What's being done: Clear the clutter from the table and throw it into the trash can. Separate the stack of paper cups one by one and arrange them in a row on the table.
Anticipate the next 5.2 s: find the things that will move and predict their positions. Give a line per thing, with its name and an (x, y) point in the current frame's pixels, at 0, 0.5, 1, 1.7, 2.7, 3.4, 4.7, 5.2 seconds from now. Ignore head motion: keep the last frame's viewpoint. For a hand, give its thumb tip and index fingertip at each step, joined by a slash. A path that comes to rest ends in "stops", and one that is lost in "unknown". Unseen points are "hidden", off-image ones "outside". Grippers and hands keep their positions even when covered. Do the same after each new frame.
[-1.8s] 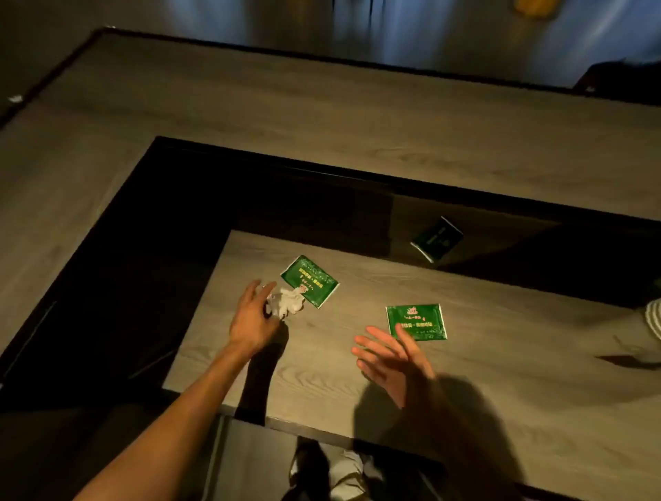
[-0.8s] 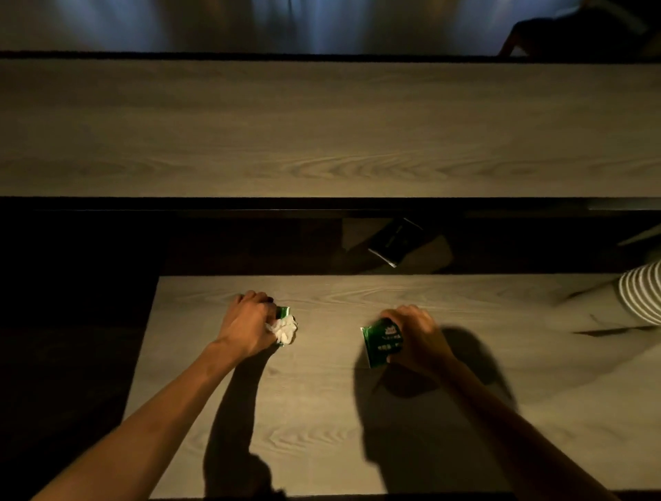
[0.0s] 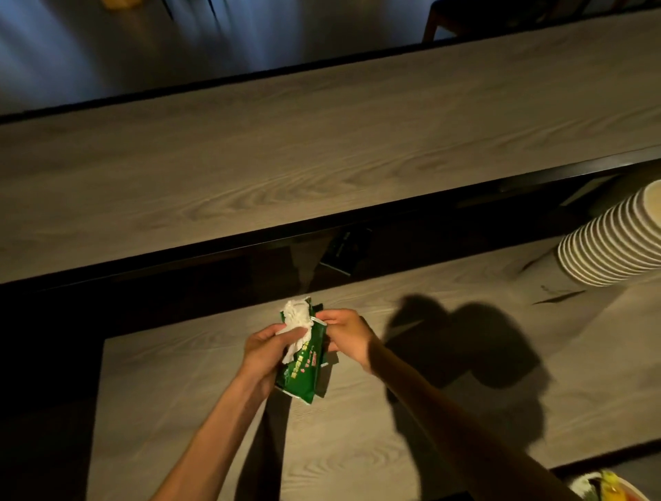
crumpled white tissue: (295, 318) (268, 310) (266, 307) (608, 489) outside outside hidden hidden
green wipe packet: (315, 309) (288, 298) (290, 293) hidden hidden hidden hidden hidden
green wipe packet: (304, 364) (293, 345) (297, 351) outside outside outside hidden hidden
green wipe packet: (346, 249) (327, 253) (337, 266) hidden hidden hidden hidden hidden
stack of white paper cups: (599, 248) (599, 248) (599, 248) (599, 248) hidden hidden (593, 244) (568, 282)
left hand: (306, 335)/(302, 331) (284, 320)/(274, 317) (284, 322)/(285, 320) outside/(598, 486) outside outside (499, 347)/(495, 333) (622, 456)/(502, 329)
right hand: (323, 327)/(311, 323) (326, 254)/(337, 248) (336, 280)/(341, 272) outside outside outside (546, 285)/(564, 284) (500, 382)/(510, 318)

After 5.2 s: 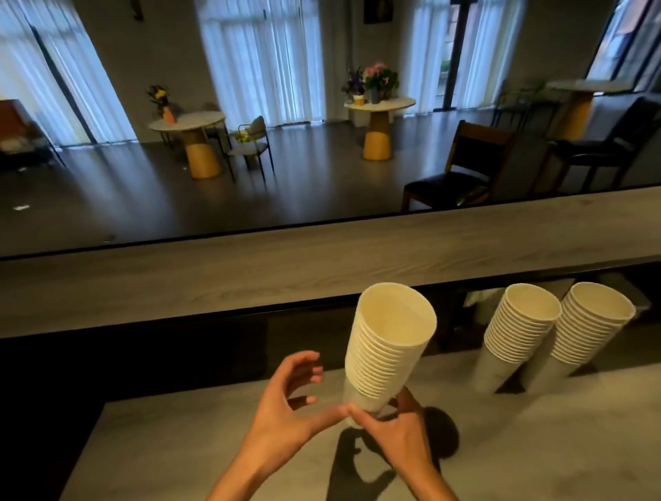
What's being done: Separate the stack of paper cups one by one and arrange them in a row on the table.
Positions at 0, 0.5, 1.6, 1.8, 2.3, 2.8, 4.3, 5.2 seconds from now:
stack of white paper cups: (384, 346) outside outside outside outside outside outside outside
left hand: (354, 417)/(321, 357) (20, 409)/(2, 335) outside outside outside outside outside outside
right hand: (344, 411)/(372, 379) (13, 448)/(82, 359) outside outside outside outside outside outside

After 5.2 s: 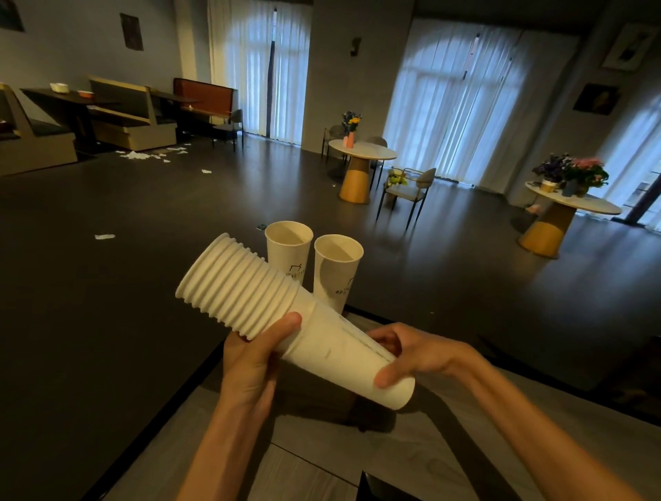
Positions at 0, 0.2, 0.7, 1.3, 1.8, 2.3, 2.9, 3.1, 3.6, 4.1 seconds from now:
stack of white paper cups: (292, 322) (247, 304) (276, 314) (348, 346) (404, 357) (366, 300) (373, 303) (430, 322) (491, 363) (446, 308)
white paper cup: hidden (366, 342) (388, 288) (397, 288) stops
white paper cup: hidden hidden hidden hidden hidden (525, 379) (481, 312) (502, 303) stops
left hand: (297, 335)/(272, 289) (281, 327)/(247, 282) (276, 330)/(257, 290) (354, 356)/(329, 304) (443, 362)/(388, 309) (403, 312)/(356, 273) (410, 307)/(354, 264) (472, 341)/(404, 276) (545, 373)/(477, 321) (497, 312)/(431, 274)
right hand: (368, 383)/(350, 347) (388, 377)/(373, 325) (368, 329)/(381, 296) (398, 346)/(395, 346) (456, 372)/(401, 385) (447, 399)/(446, 342) (418, 340)/(438, 305) (437, 350)/(454, 332) (537, 372)/(475, 407) (499, 414)/(504, 353)

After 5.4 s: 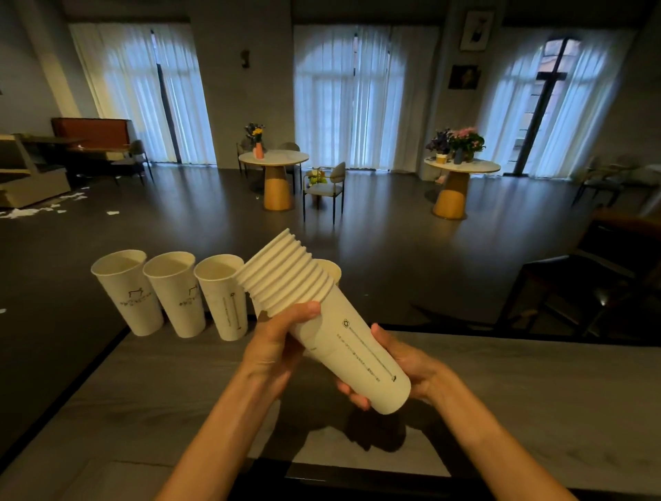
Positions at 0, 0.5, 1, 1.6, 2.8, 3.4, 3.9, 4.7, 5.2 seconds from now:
stack of white paper cups: (325, 322) (279, 271) (313, 290) (424, 330) (417, 291) (513, 328) (466, 252) (605, 322) (560, 268)
white paper cup: hidden (380, 323) (368, 290) hidden (362, 301) stops
left hand: (324, 316)/(312, 283) (297, 269)/(278, 248) (309, 287)/(303, 253) (436, 308)/(401, 283) (425, 282)/(408, 248) (551, 307)/(487, 269) (479, 232)/(449, 216) (641, 300)/(574, 267) (608, 273)/(545, 242)
right hand: (358, 328)/(322, 355) (365, 359)/(376, 309) (351, 329)/(369, 292) (450, 324)/(400, 358) (406, 339)/(416, 301) (548, 354)/(483, 351) (472, 351)/(480, 313) (536, 338)/(506, 355) (580, 381)/(568, 330)

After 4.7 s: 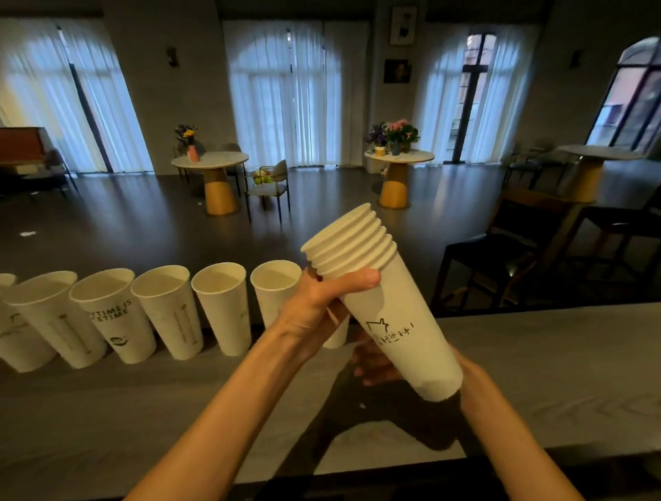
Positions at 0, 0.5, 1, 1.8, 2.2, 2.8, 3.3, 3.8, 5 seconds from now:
stack of white paper cups: (384, 302) (362, 251) (307, 227) (349, 378) (358, 433) (424, 279) (413, 230) (473, 250) (492, 206)
white paper cup: hidden (407, 333) (390, 292) (399, 294) stops
white paper cup: hidden hidden hidden hidden hidden (487, 379) (451, 302) (451, 280) (451, 280)
left hand: (389, 277)/(375, 248) (386, 251)/(360, 226) (299, 203)/(301, 192) (326, 347)/(331, 297) (319, 395)/(344, 325) (469, 292)/(421, 259) (406, 185)/(388, 181) (481, 217)/(442, 196) (510, 173)/(460, 158)
right hand: (368, 322)/(350, 342) (404, 360)/(406, 309) (373, 316)/(391, 281) (398, 350)/(346, 377) (416, 411)/(334, 462) (485, 401)/(463, 349) (434, 329)/(440, 292) (437, 326)/(446, 288) (467, 307)/(478, 273)

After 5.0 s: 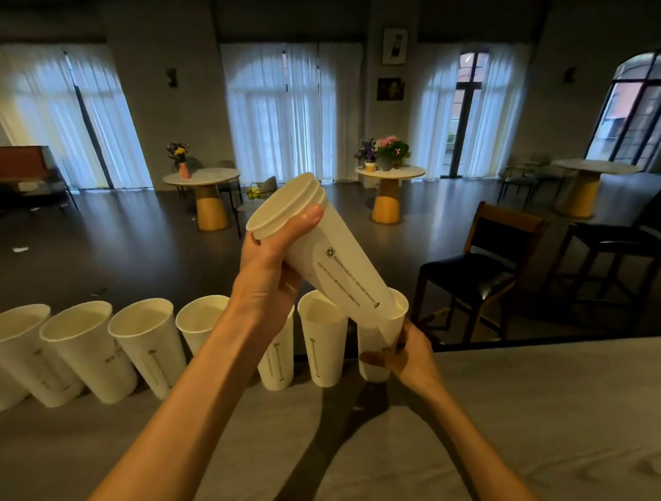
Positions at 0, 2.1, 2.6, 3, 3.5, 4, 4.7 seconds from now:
stack of white paper cups: (322, 251) (596, 346) hidden hidden hidden hidden hidden
white paper cup: (380, 338) (409, 325) stops
white paper cup: hidden hidden (594, 354) (595, 340) (559, 327) (544, 324) (588, 355)
white paper cup: hidden hidden (575, 279) (536, 304) (493, 331) (489, 329) (524, 360)
left hand: (318, 217)/(298, 195) (574, 277)/(563, 271) (587, 250)/(543, 228) (563, 286)/(522, 257) (517, 328)/(487, 292) (510, 326)/(484, 289) (657, 363)/(616, 283)
right hand: (358, 352)/(380, 311) (524, 327)/(487, 356) (563, 390)/(557, 329) (553, 368)/(571, 338) (523, 358)/(540, 324) (514, 357)/(531, 325) (599, 389)/(625, 348)

